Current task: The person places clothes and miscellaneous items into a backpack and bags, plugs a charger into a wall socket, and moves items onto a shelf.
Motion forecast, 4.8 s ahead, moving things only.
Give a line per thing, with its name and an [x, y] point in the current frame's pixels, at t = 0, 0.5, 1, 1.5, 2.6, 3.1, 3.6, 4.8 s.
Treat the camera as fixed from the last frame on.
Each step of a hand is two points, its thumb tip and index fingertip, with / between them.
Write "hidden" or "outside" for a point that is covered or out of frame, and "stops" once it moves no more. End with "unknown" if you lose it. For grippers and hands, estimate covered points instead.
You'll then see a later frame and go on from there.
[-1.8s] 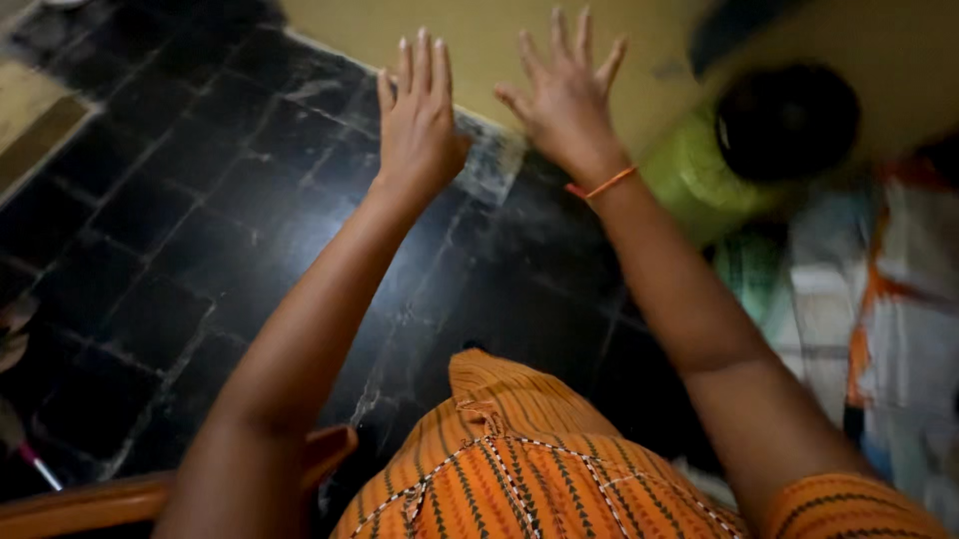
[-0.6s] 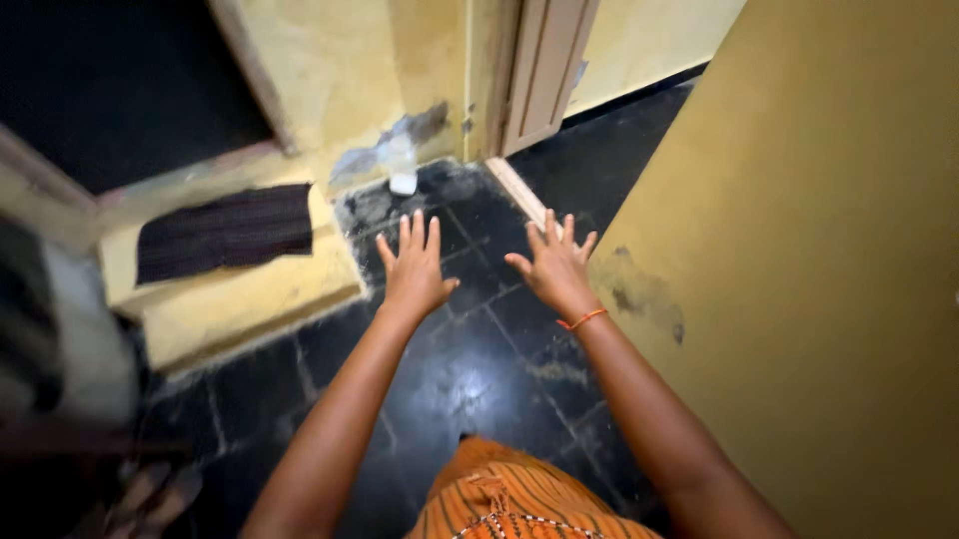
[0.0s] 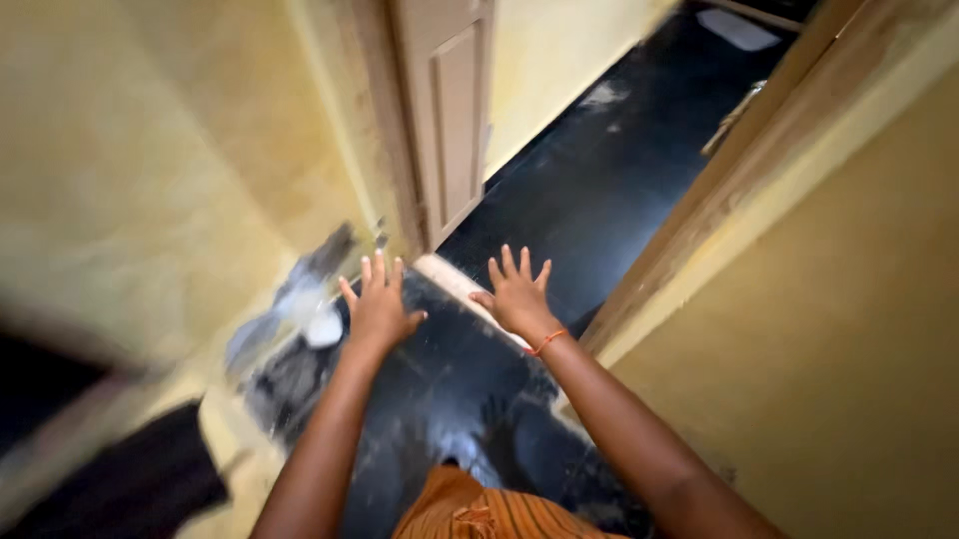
left hand: [424, 314]/[395, 253] [529, 130]/[533, 84] [579, 49]/[577, 21] [690, 45]/[724, 30] [903, 51]/[922, 38] outside outside outside
right hand: [469, 295]/[492, 257] [575, 104]/[604, 96] [643, 34]/[674, 32] [740, 37]/[713, 41] outside/[946, 93] outside outside outside

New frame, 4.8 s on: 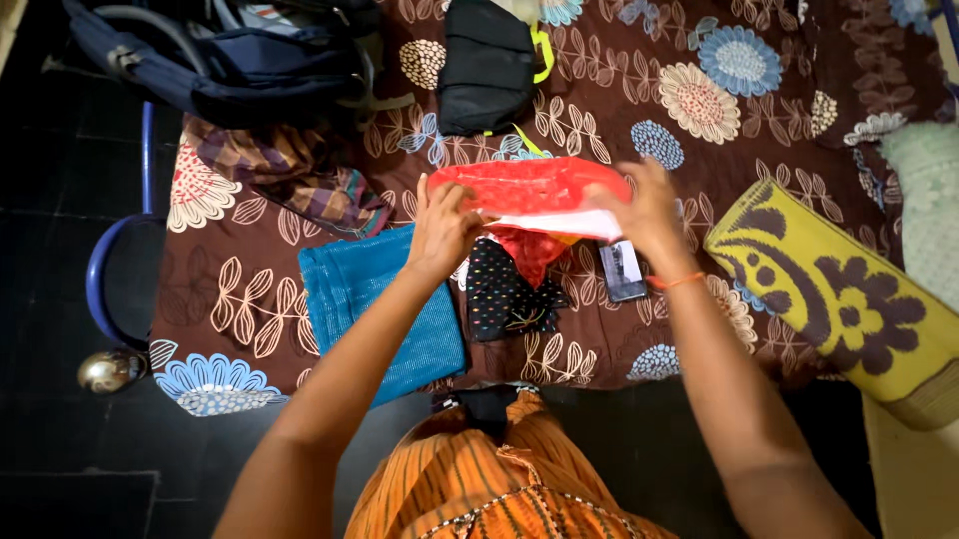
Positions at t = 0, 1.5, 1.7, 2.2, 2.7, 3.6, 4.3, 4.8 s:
red and yellow plastic shopping bag: [530, 210] [541, 245] [542, 246] [552, 244] [538, 255] [509, 249] [516, 219] [579, 201]
left hand: [480, 231]/[482, 223] [463, 209]/[484, 136] [464, 214]/[458, 131] [490, 236]/[486, 157] [490, 273]/[498, 201] [449, 239]/[442, 158] [399, 245]/[390, 232] [523, 282]/[518, 230]
right hand: [604, 188]/[631, 175] [577, 343]/[579, 343] [574, 349]/[584, 340] [483, 253]/[486, 246] [461, 252]/[465, 244] [514, 307]/[525, 291] [646, 199]/[648, 196] [843, 119]/[820, 110]

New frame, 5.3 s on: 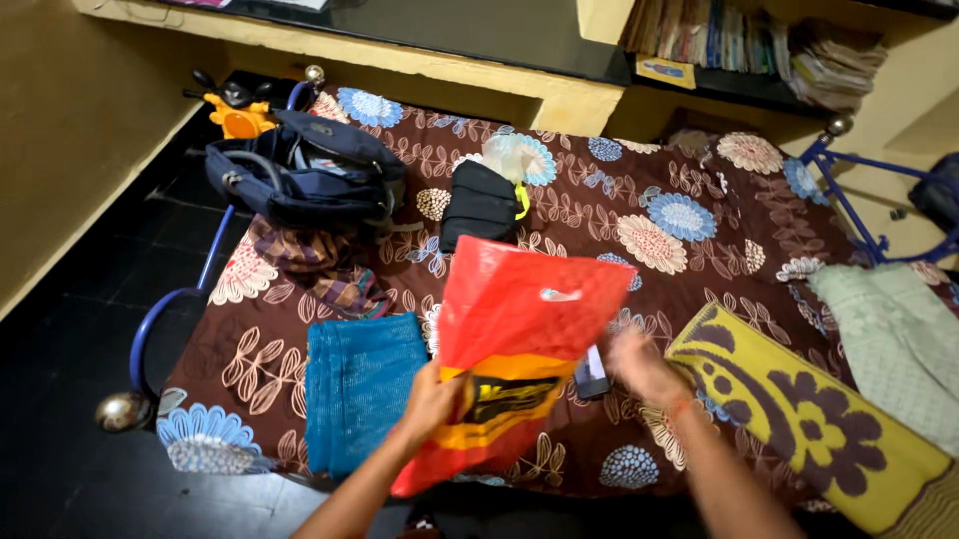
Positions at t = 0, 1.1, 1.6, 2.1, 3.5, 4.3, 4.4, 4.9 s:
red and yellow plastic shopping bag: [509, 359] outside outside outside outside outside outside outside
left hand: [466, 371]/[470, 379] outside outside outside outside [374, 4]/outside [374, 11]/outside [381, 0]/outside
right hand: [639, 330]/[609, 311] [79, 366]/[66, 331] outside outside outside [361, 22]/[371, 28] [362, 23]/[365, 32] [374, 99]/[386, 94]

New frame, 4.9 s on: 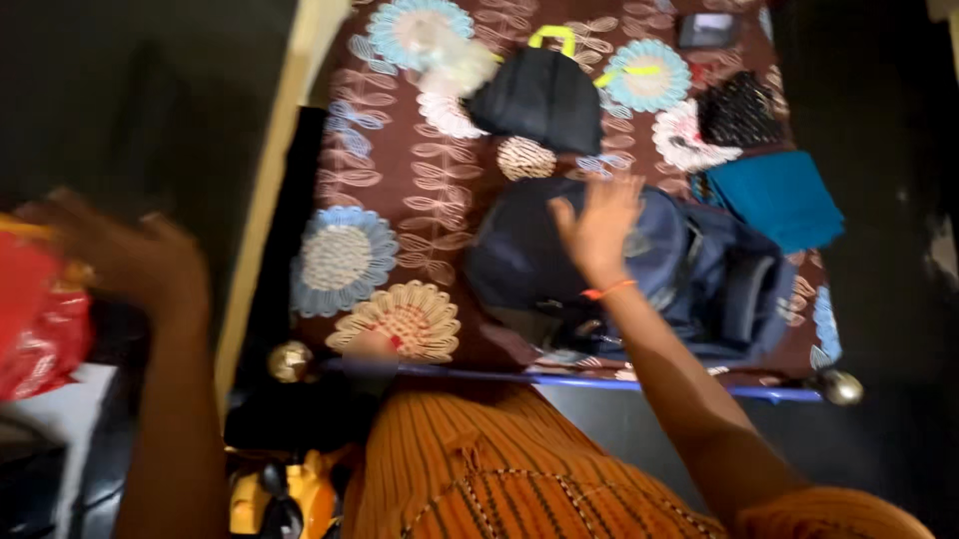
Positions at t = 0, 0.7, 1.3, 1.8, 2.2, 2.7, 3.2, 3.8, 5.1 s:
red and yellow plastic shopping bag: [33, 311] [82, 308] [119, 306] stops
navy blue backpack: [629, 273] [658, 257] [664, 265] [644, 271] [655, 268] [648, 266] [659, 276] [659, 268] [639, 259]
left hand: [161, 224]/[71, 201] [572, 223]/[552, 187] [579, 206]/[567, 213] [591, 230]/[587, 228] [562, 288]/[560, 267] [569, 279]/[564, 272] [590, 283]/[574, 265] [642, 261]/[617, 260] [624, 214]/[597, 223]
right hand: [555, 205]/[598, 168] [614, 221]/[612, 214] [552, 290]/[548, 275] [552, 298]/[548, 289] [578, 278]/[582, 274] [638, 272]/[644, 277] [716, 226]/[723, 231] [686, 191]/[696, 194] [589, 299]/[580, 285]

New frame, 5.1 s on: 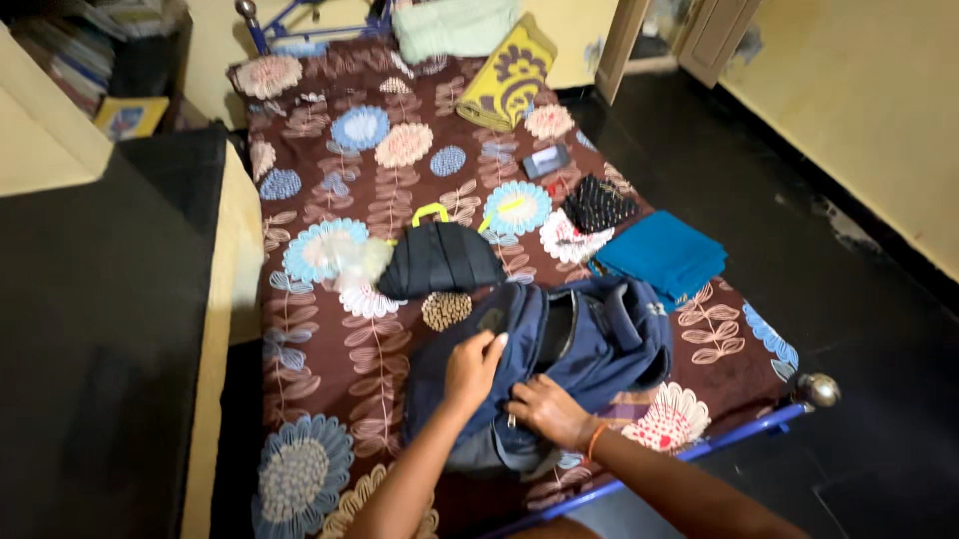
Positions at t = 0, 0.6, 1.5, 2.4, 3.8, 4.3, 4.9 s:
navy blue backpack: [536, 367] [524, 368] [517, 401] [519, 369] [494, 350] [490, 350] [497, 387]
left hand: [505, 336]/[491, 352] [500, 410]/[486, 391] [513, 428]/[491, 426] [460, 375]/[441, 396] [493, 415]/[472, 419] [480, 412]/[469, 410] [525, 386]/[499, 385]
right hand: [523, 419]/[509, 410] [497, 394]/[496, 386] [501, 413]/[511, 411] [519, 293]/[525, 289] [485, 406]/[489, 401] [533, 315]/[542, 313] [513, 364]/[522, 354]

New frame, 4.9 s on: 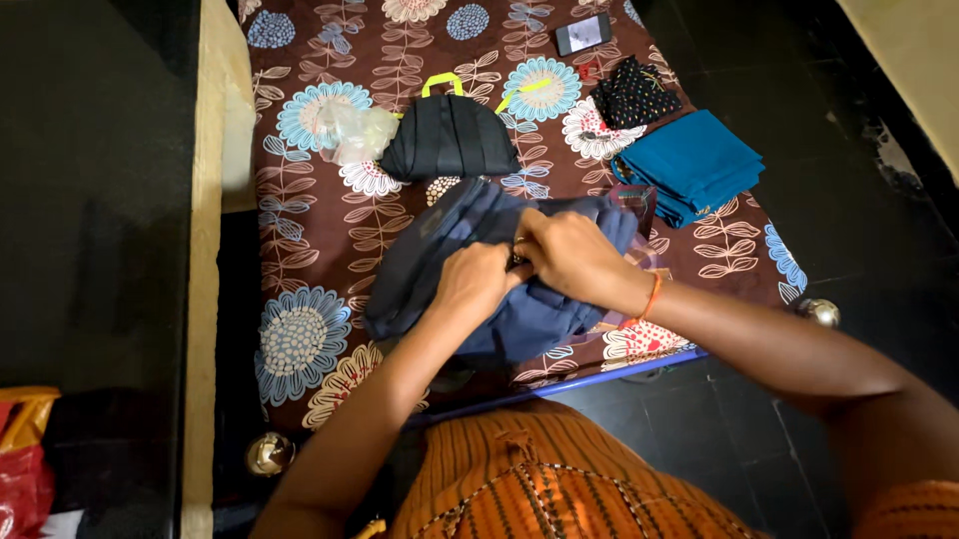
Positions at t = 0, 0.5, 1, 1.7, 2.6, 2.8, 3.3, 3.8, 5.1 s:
navy blue backpack: [502, 269] [510, 288] [461, 264] [395, 224] [392, 261] [413, 266] stops
clear plastic bag: [357, 130] [357, 130] [357, 130] [357, 130] [367, 137] [334, 121] [400, 138] [334, 346] outside
left hand: [531, 272]/[503, 269] [522, 322]/[492, 332] [407, 251]/[398, 272] [485, 249]/[476, 254] [414, 269]/[380, 252] [412, 265]/[377, 244] [350, 223]/[360, 226] [302, 468]/[304, 449] outside
right hand: [523, 248]/[533, 239] [554, 206]/[562, 195] [530, 226]/[527, 209] [546, 197]/[543, 191] [366, 191]/[368, 161] [361, 151]/[364, 126] [447, 112]/[449, 103] [402, 245]/[393, 242] outside

